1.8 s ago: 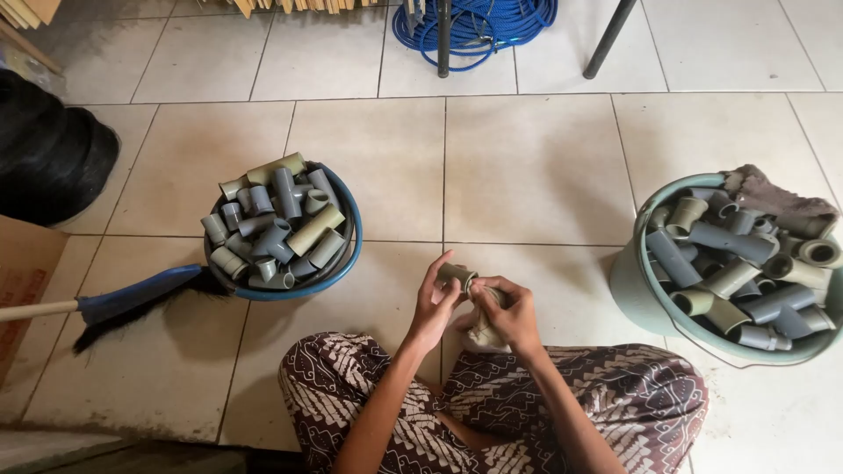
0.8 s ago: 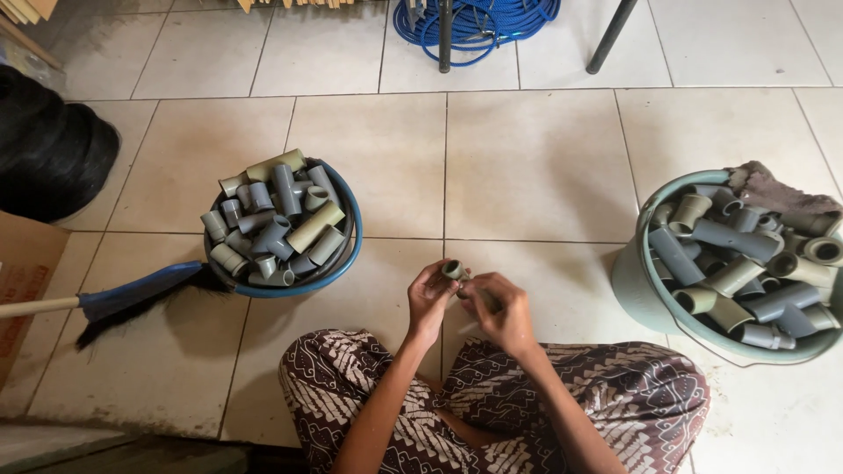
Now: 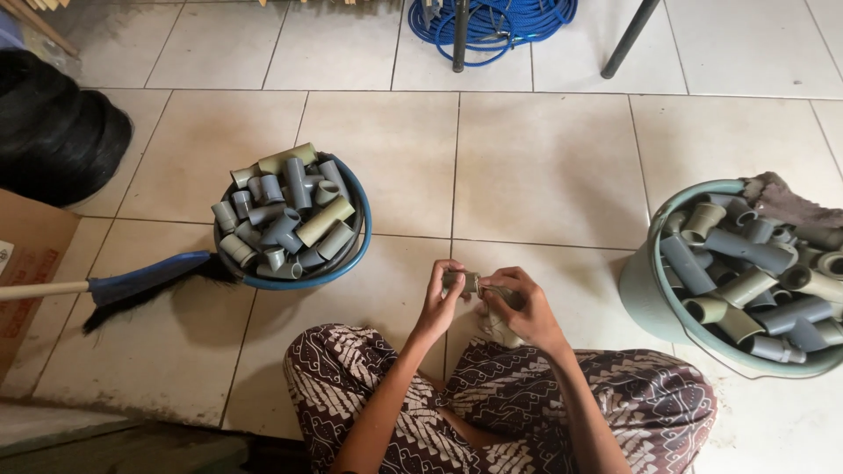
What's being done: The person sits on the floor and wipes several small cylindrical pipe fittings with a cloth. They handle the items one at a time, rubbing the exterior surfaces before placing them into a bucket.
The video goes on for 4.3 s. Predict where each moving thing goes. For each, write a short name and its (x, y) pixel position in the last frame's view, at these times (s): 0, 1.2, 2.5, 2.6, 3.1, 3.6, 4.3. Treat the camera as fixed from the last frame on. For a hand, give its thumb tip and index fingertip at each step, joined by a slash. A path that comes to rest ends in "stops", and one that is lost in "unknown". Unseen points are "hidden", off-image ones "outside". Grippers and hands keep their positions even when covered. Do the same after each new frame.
small grey-green pipe fitting: (460, 280) (469, 277) (458, 271) (436, 264) (440, 271) (418, 260) hidden
stained beige and pink cloth: (499, 320) (481, 325) (476, 336) (482, 329) (484, 292) (492, 310) (492, 316)
left hand: (463, 277)/(463, 269) (474, 284)/(463, 255) (459, 269)/(453, 248) (433, 260)/(430, 246) (468, 284)/(460, 287) (443, 272)/(443, 275) (466, 282)/(465, 275)
right hand: (485, 298)/(480, 287) (486, 292)/(487, 291) (486, 293)/(482, 291) (492, 297)/(486, 287) (496, 287)/(510, 279) (518, 309)/(527, 312) (512, 295)/(515, 303)

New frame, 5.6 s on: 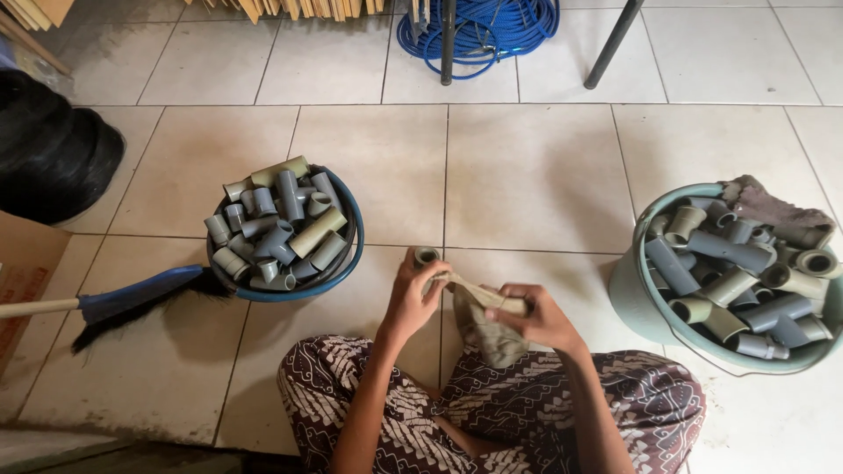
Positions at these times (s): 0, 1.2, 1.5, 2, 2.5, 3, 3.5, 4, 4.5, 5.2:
small grey-green pipe fitting: (425, 258) (455, 250) (462, 254) (455, 256) (455, 258) (456, 256) (462, 272) (465, 279) (463, 294) (464, 277)
stained beige and pink cloth: (489, 324) (479, 303) (485, 307) (480, 306) (486, 294) (484, 300) (487, 310) (484, 319) (481, 330) (477, 324)
left hand: (449, 280)/(450, 273) (463, 258)/(448, 245) (468, 262)/(449, 250) (461, 261)/(452, 243) (455, 250)/(452, 239) (462, 268)/(456, 239) (464, 277)/(464, 260) (464, 273)/(462, 273) (469, 303)/(470, 282) (469, 286)/(459, 257)
right hand: (479, 317)/(490, 317) (471, 270)/(464, 271) (473, 267)/(469, 269) (472, 270)/(462, 273) (470, 261)/(468, 266) (475, 265)/(478, 261) (482, 278)/(480, 267) (483, 289)/(476, 277) (467, 301)/(471, 311) (474, 297)/(470, 297)

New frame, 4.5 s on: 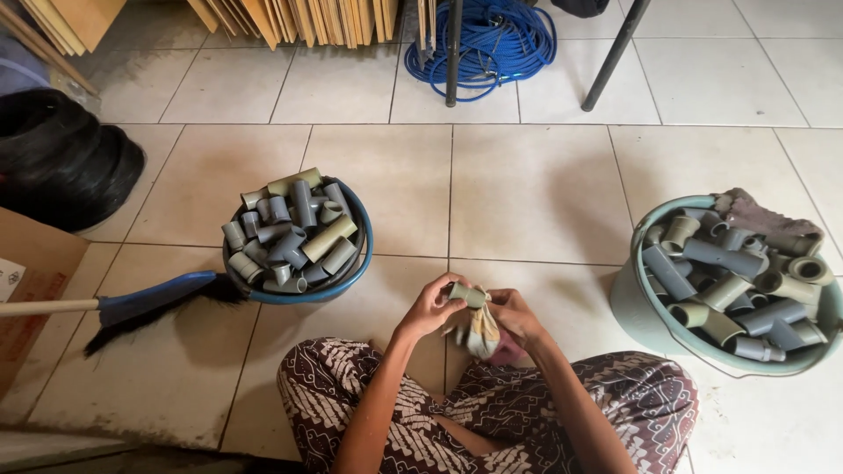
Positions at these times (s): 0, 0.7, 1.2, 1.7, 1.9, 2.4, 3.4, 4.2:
small grey-green pipe fitting: (466, 295) (467, 280) (459, 276) (459, 268) (451, 268) (463, 266) (465, 287) (458, 273)
stained beige and pink cloth: (483, 330) (480, 324) (473, 321) (474, 320) (480, 311) (480, 310) (488, 321) (487, 310)
left hand: (472, 303)/(472, 283) (471, 288)/(462, 262) (469, 277)/(458, 266) (457, 268)/(454, 252) (457, 271)/(446, 252) (471, 280)/(461, 272) (478, 297)/(481, 276) (460, 275)/(453, 263)
right hand: (470, 303)/(473, 312) (477, 299)/(473, 299) (471, 295)/(474, 299) (473, 286)/(472, 290) (483, 284)/(486, 273) (471, 289)/(471, 284) (479, 297)/(484, 283) (485, 288)/(479, 287)

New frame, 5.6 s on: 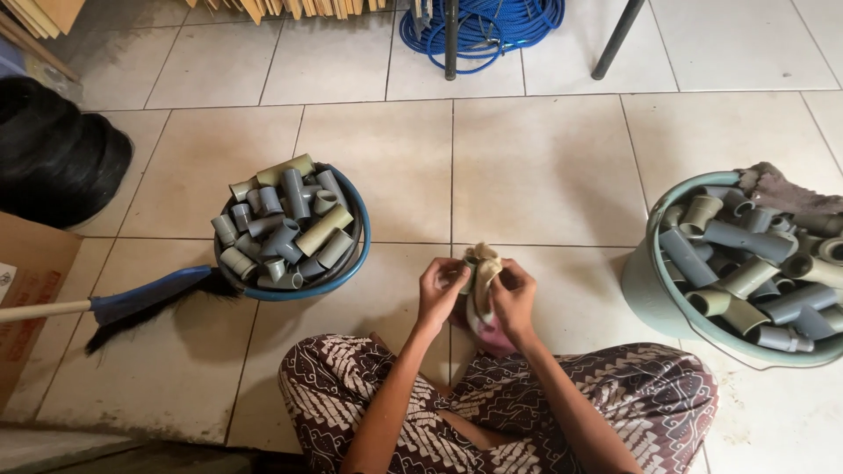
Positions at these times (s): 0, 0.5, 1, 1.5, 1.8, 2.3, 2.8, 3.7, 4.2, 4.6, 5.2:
small grey-green pipe fitting: (466, 271) (462, 263) (469, 280) (474, 270) (442, 263) (431, 266) (435, 259) stops
stained beige and pink cloth: (483, 298) (488, 299) (488, 309) (513, 286) (538, 268) (546, 277) (538, 276) (526, 292) (532, 292) (526, 288) (491, 316)
grey-green threaded pipe fitting: (748, 278) (748, 278) (748, 278) (748, 278) (748, 278) (748, 278) (748, 278) (748, 278) (761, 274) (740, 266) (502, 271)
left hand: (471, 268)/(463, 260) (467, 271)/(463, 243) (477, 288)/(473, 265) (477, 288)/(461, 273) (458, 274)/(437, 245) (447, 276)/(431, 258) (459, 261)/(439, 237) (511, 294)/(505, 291) (517, 296)/(509, 294) (515, 289)/(513, 269) (493, 305)/(487, 300)
right hand: (485, 264)/(482, 267) (480, 274)/(485, 261) (480, 270)/(480, 276) (515, 251)/(506, 246) (530, 257)/(522, 251) (531, 271)/(527, 262) (525, 271)/(524, 259) (622, 288)/(627, 280) (740, 267)/(799, 272) (725, 270)/(762, 258) (502, 283)/(513, 250)

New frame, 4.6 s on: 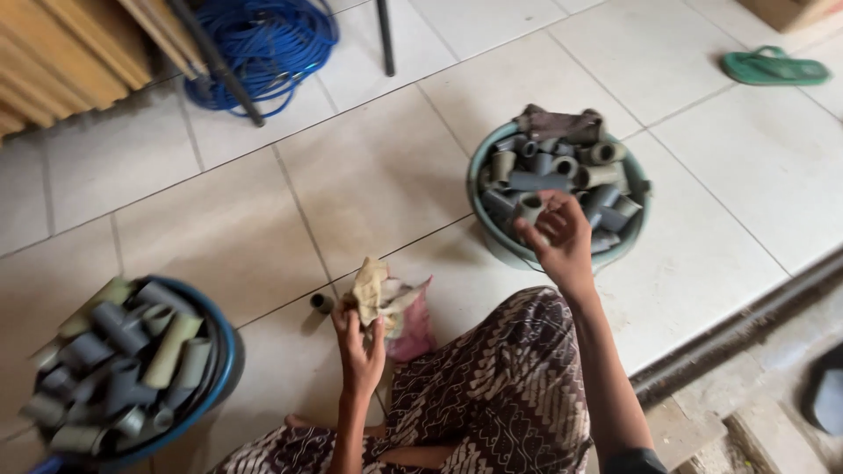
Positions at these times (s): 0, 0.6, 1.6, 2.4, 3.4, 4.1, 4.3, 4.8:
stained beige and pink cloth: (386, 309) (365, 355) (355, 355) (359, 363) (353, 361) (366, 360) stops
grey-green threaded pipe fitting: (529, 211) (356, 306) (335, 319) (337, 323) stops
left hand: (376, 317)/(367, 298) (363, 343)/(353, 342) (335, 333)/(333, 338) (324, 333)/(312, 315) (341, 334)/(314, 316) (357, 337)/(334, 318) (345, 335)/(327, 315) (328, 332)/(316, 317)
right hand: (519, 221)/(538, 199) (354, 322)/(349, 286) (342, 350)/(344, 329) (342, 328)/(339, 328) (342, 335)/(339, 331) (343, 324)/(342, 323) (341, 335)/(339, 333) (341, 334)/(339, 332)

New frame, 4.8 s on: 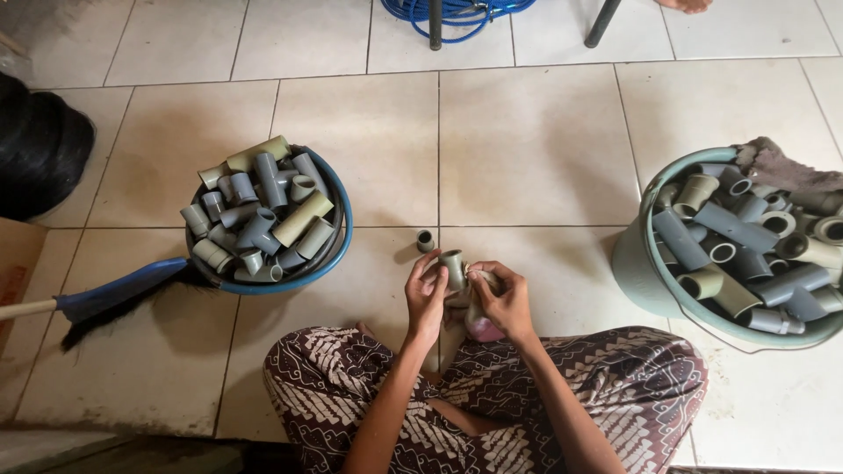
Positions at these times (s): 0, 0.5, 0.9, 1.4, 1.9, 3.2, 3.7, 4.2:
left hand: (447, 268)/(440, 249) (464, 270)/(456, 253) (455, 271)/(452, 247) (461, 279)/(468, 261) (466, 279)/(452, 259) (467, 278)/(443, 246) (465, 276)/(449, 248) (471, 274)/(469, 254)
right hand: (464, 276)/(463, 274) (469, 266)/(466, 264) (490, 268)/(489, 262) (478, 277)/(475, 272) (478, 281)/(469, 278) (483, 272)/(482, 267) (479, 278)/(479, 282) (479, 272)/(478, 272)

